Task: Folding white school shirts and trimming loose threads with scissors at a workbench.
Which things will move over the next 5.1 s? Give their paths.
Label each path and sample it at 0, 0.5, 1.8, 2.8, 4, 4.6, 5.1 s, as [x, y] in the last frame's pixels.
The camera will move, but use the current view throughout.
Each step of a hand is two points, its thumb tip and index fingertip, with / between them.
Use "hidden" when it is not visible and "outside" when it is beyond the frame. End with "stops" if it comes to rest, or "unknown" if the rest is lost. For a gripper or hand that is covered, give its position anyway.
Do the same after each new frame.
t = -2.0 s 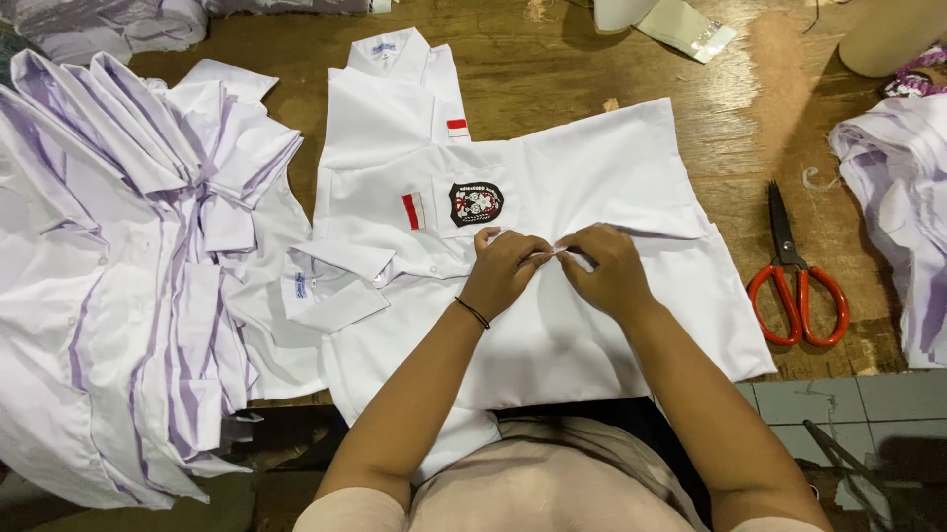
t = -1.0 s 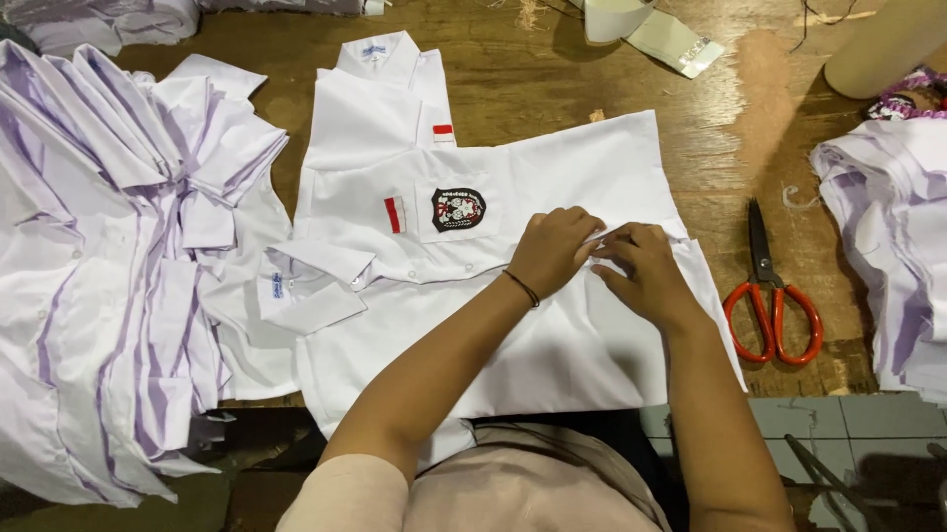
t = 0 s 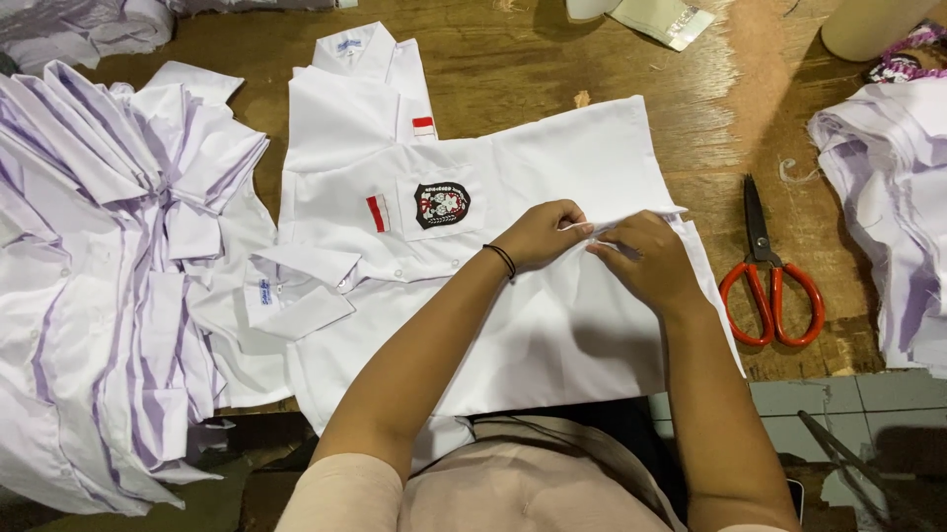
white school shirt with crest badge: [499, 270] [499, 270] [499, 273] [499, 272] [485, 273] [476, 275] [486, 273]
left hand: [587, 230]/[583, 230] [589, 237]/[589, 236] [583, 244]/[578, 237] [578, 240]/[580, 241] [302, 360]/[298, 336] [316, 376]/[306, 342] [364, 367]/[357, 323]
right hand: [588, 246]/[596, 240] [588, 247]/[597, 238] [584, 241]/[590, 241] [589, 238]/[596, 244] [612, 223]/[623, 230] [619, 247]/[609, 238] [578, 311]/[587, 267]

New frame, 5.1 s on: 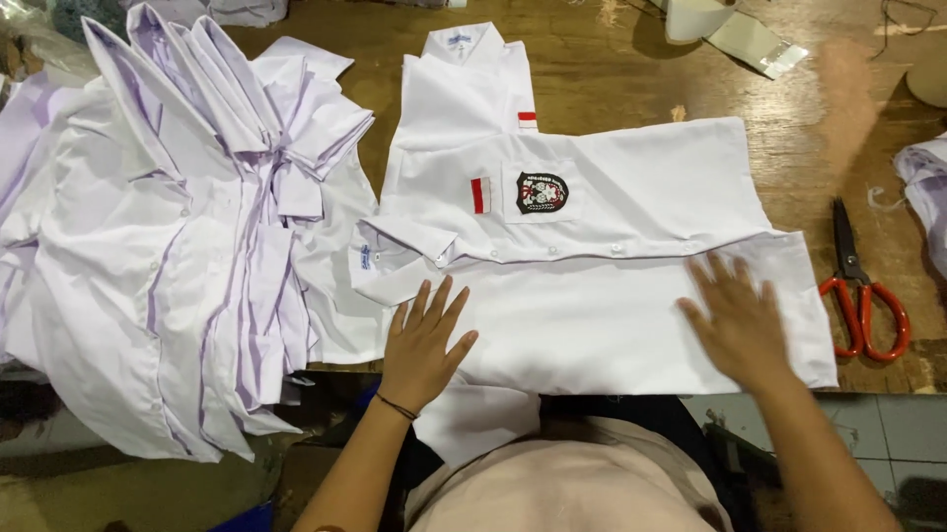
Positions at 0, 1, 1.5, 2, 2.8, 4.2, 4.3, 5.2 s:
left hand: [476, 331]/[466, 291] [485, 203]/[467, 170] [484, 202]/[463, 165] [487, 199]/[463, 167] [484, 200]/[462, 168] [480, 200]/[461, 170] [480, 199]/[461, 169] [521, 208]/[521, 193]
right hand: [680, 303]/[688, 264] [594, 187]/[603, 149] [702, 156]/[724, 126] [546, 191]/[553, 155] [577, 165]/[588, 129] [495, 195]/[499, 156] [522, 187]/[526, 148] [607, 156]/[619, 132]

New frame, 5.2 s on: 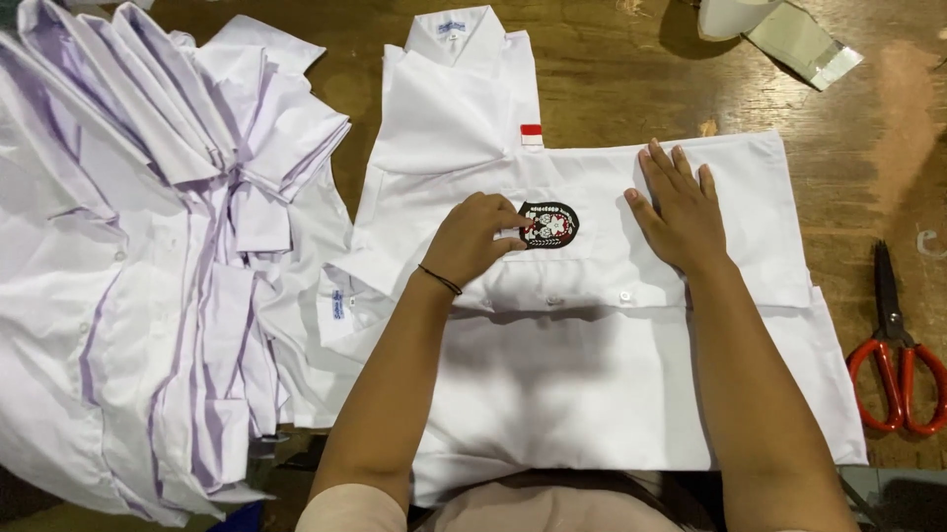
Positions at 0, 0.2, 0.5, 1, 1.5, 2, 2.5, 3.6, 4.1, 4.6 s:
red-handled scissors: [892, 337] [892, 337] [892, 337] [892, 337] [902, 340] [905, 337] [879, 282] [626, 212] [617, 211] [609, 211]
left hand: [524, 247]/[524, 227] [521, 231]/[520, 231] [512, 212]/[508, 215] [519, 223]/[512, 227] [503, 215]/[510, 223] [517, 212]/[526, 204] [520, 209]/[526, 191] [511, 202]/[523, 203] [507, 207]/[525, 204] [504, 208]/[524, 203]
right hand: [629, 189]/[643, 156] [629, 188]/[642, 154] [632, 187]/[640, 159] [757, 219]/[754, 196] [914, 364]/[935, 378] [901, 367]/[924, 365] [848, 310]/[887, 281] [649, 236]/[656, 210] [636, 235]/[647, 208] [632, 232]/[645, 207]

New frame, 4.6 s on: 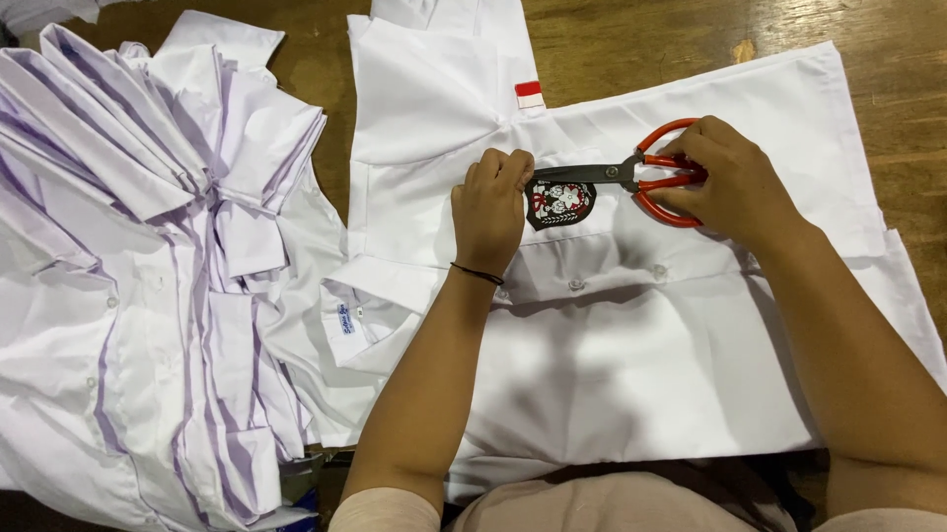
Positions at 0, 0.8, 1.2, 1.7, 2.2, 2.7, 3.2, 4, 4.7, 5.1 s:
red-handled scissors: [627, 174] [628, 174] [627, 174] [659, 153] [642, 170] [624, 174] [623, 175] [655, 156] [650, 164] [644, 168]
left hand: [504, 190]/[526, 181] [506, 189]/[525, 181] [512, 168]/[519, 174] [517, 176]/[523, 169] [521, 167]/[525, 168] [502, 153]/[512, 152] [503, 156]/[513, 154] [521, 178]/[526, 160] [524, 177]/[531, 169] [518, 181]/[527, 179]
right hand: [657, 194]/[669, 164] [653, 196]/[666, 163] [652, 193]/[663, 164] [670, 192]/[685, 147] [655, 204]/[670, 162] [650, 198]/[661, 175] [654, 198]/[660, 170] [679, 186]/[682, 146] [677, 190]/[681, 151] [669, 195]/[673, 152]

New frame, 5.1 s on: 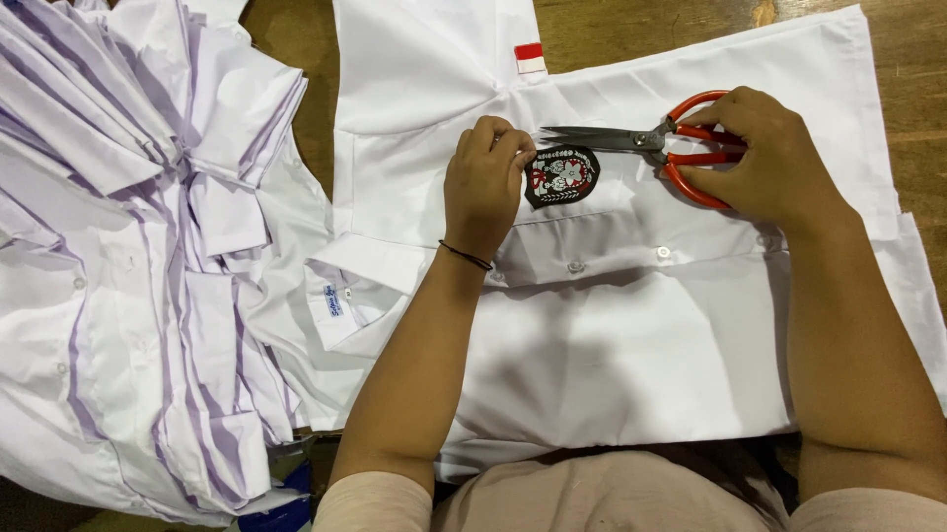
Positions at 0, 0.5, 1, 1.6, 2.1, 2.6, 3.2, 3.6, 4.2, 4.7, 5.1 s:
red-handled scissors: [656, 143] [633, 152] [629, 153] [630, 152] [654, 137] [675, 130] [658, 144] [648, 151] [643, 152] [629, 153] [633, 151]
left hand: [518, 155]/[527, 154] [497, 131]/[504, 137] [501, 130]/[511, 125] [502, 131]/[511, 123] [498, 132]/[508, 124] [518, 156]/[524, 145] [512, 162]/[530, 149] [510, 162]/[527, 150] [508, 164]/[529, 151] [496, 157]/[520, 136] [497, 158]/[520, 134]
right hand: [678, 173]/[686, 126] [660, 176]/[664, 138] [658, 174]/[658, 141] [668, 175]/[664, 133] [688, 169]/[686, 122] [684, 172]/[698, 116] [675, 177]/[686, 125] [671, 178]/[675, 137] [667, 177]/[673, 140] [658, 176]/[656, 138] [668, 175]/[664, 132]

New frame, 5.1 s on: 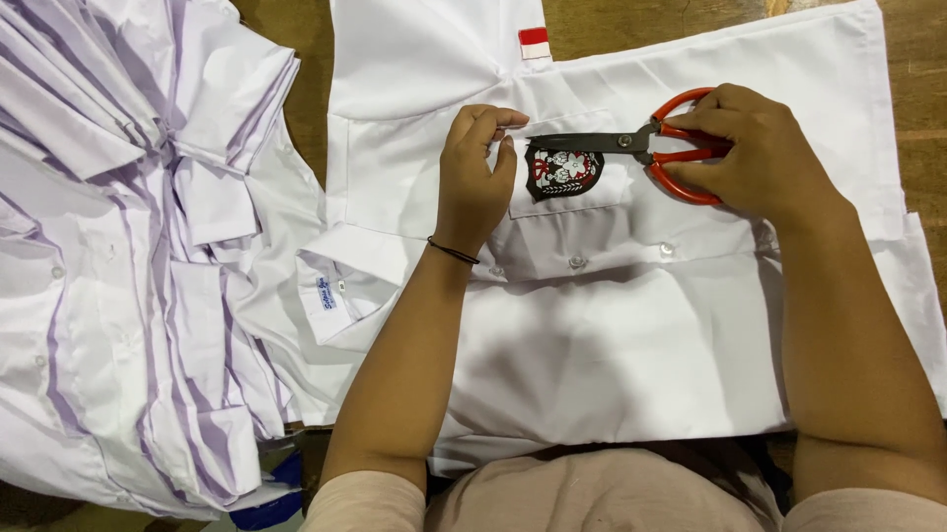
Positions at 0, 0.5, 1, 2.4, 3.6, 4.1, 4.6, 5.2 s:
white school shirt with crest badge: [608, 267] [608, 267] [608, 267] [608, 267] [617, 262] [614, 92] [654, 233] [618, 262]
red-handled scissors: [641, 143] [642, 142] [809, 72] outside outside stops
left hand: [501, 147]/[526, 123] [500, 147]/[525, 123] [560, 177]/[541, 123] [483, 106]/[505, 82] [336, 101]/[339, 109] outside [206, 506]/[147, 473] [406, 449]/[387, 398]
right hand: [675, 169]/[673, 124] [682, 166]/[678, 119] [792, 119]/[819, 61] outside [862, 72]/[887, 96] outside unknown

